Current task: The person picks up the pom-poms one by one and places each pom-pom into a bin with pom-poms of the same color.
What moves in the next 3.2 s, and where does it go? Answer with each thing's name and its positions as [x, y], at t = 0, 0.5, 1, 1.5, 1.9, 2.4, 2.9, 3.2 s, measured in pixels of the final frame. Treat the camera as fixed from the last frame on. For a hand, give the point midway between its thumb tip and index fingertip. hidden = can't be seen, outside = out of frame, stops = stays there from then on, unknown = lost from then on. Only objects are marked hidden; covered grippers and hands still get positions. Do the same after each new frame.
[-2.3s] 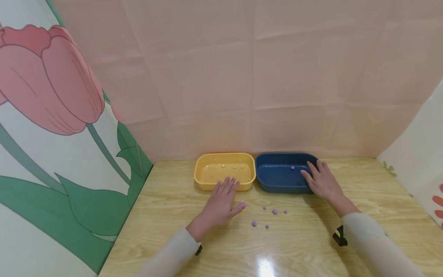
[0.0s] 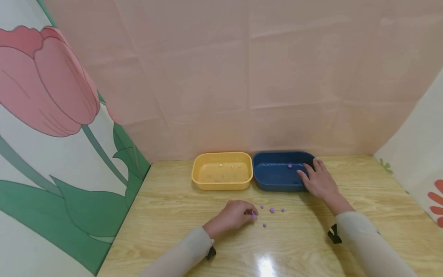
large purple pom-pom: [255, 218] [263, 199] [269, 184] [271, 176] [273, 170] [272, 167] [299, 181] hidden
left hand: [266, 218] [274, 198] [280, 184] [283, 176] [284, 171] [284, 166] [285, 169] [286, 175]

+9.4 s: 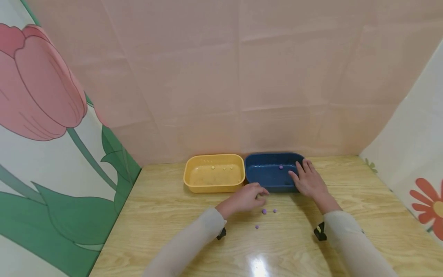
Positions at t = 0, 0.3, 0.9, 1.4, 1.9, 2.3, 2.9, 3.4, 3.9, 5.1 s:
large purple pom-pom: [264, 212] [264, 212] [264, 212] [264, 211] [265, 211] [267, 203] [269, 184] [267, 176] [263, 171] hidden
left hand: [276, 199] [277, 209] [277, 211] [276, 213] [276, 213] [278, 204] [280, 185] [277, 177] [273, 171] [285, 193]

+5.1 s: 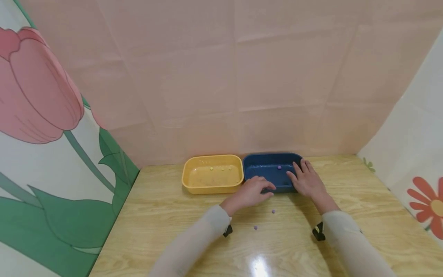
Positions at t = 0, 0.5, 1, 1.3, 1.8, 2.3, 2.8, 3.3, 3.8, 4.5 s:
small purple pom-pom: [273, 211] [273, 211] [273, 211] [273, 211] [273, 211] [274, 211] [273, 209] [274, 201] [273, 188] [270, 175]
left hand: [283, 193] [288, 205] [287, 211] [285, 212] [285, 213] [283, 214] [283, 209] [284, 201] [284, 189] [281, 177]

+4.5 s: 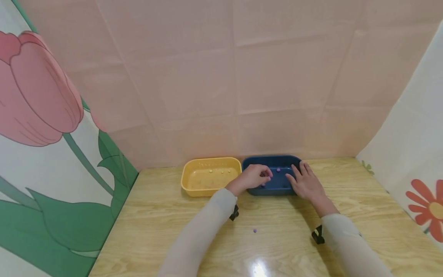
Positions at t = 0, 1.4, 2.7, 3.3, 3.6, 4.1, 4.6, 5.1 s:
small purple pom-pom: [255, 231] [255, 231] [255, 231] [255, 231] [255, 231] [255, 231] [257, 229] [260, 212]
left hand: [280, 179] [278, 179] [266, 230] [266, 232] [266, 232] [265, 233] [267, 231] [269, 214]

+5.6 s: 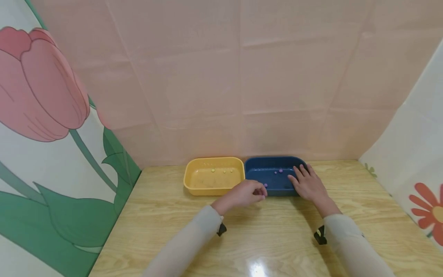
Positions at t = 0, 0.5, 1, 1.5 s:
small purple pom-pom: [264, 197] [265, 184] [264, 178] [262, 176]
left hand: [273, 198] [274, 185] [274, 179] [272, 176]

